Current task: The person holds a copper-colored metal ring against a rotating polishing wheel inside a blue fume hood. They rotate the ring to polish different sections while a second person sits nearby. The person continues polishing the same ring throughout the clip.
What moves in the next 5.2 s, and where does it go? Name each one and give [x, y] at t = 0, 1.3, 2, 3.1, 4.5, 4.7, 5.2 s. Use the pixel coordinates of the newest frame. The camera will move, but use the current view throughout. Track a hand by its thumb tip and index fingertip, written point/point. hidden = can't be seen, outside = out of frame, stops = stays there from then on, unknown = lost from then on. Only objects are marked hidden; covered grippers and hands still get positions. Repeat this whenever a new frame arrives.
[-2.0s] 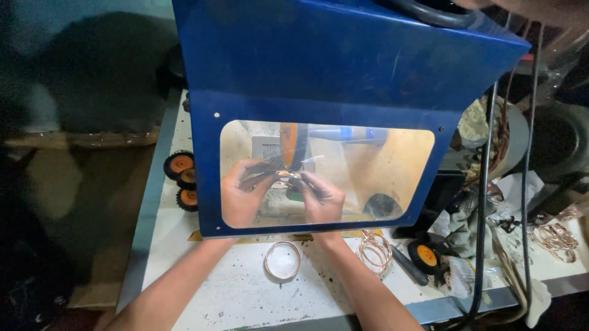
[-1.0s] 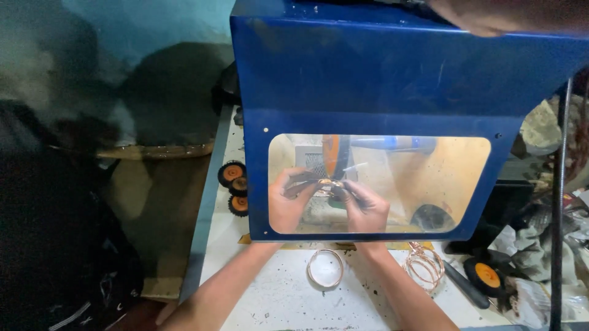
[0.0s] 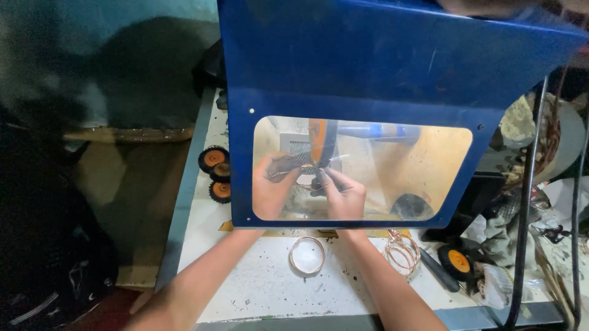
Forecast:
left hand: [302, 167]/[291, 152] [309, 167]/[303, 148] [311, 171]/[305, 160] [303, 166]/[297, 153] [308, 173]/[305, 163] [308, 173]/[303, 162] [306, 171]/[300, 155]

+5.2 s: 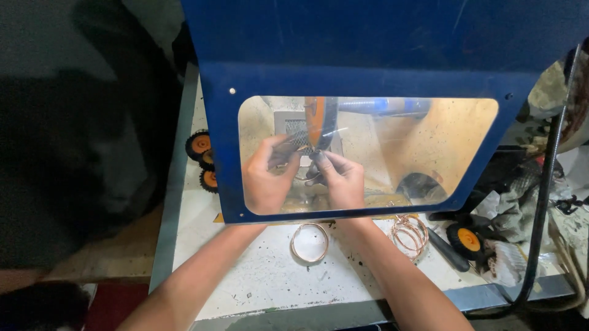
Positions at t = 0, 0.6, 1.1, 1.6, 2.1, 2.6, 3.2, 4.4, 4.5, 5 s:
left hand: [299, 153]/[291, 135] [303, 152]/[294, 136] [294, 149]/[287, 135] [307, 155]/[302, 148] [303, 160]/[304, 152] [299, 151]/[292, 134] [300, 152]/[294, 135] [303, 155]/[296, 141] [306, 158]/[301, 143] [301, 154]/[304, 147]

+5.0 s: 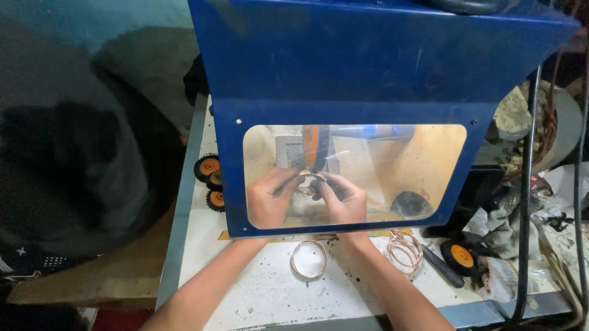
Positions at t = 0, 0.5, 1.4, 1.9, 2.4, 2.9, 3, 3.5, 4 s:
left hand: [302, 174]/[304, 168] [303, 173]/[300, 165] [304, 170]/[303, 164] [301, 170]/[299, 161] [299, 171]/[298, 160] [294, 171]/[293, 160] [297, 171]/[296, 161] stops

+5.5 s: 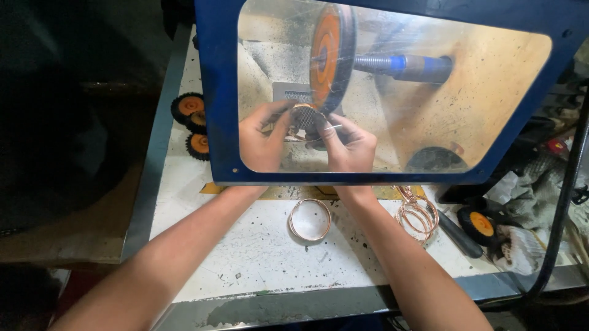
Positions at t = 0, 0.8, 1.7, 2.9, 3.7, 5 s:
copper-colored metal bangle ring: [305, 123] [321, 130] [291, 121] [299, 121] [314, 125] [307, 117]
left hand: [291, 109]/[294, 99] [311, 116]/[313, 113] [279, 108]/[288, 99] [289, 107]/[290, 100] [302, 116]/[305, 109] [295, 105]/[299, 98]
right hand: [314, 116]/[310, 111] [326, 125]/[320, 122] [402, 208]/[421, 196] [355, 218]/[415, 185] [318, 122]/[315, 114] [322, 117]/[313, 113]

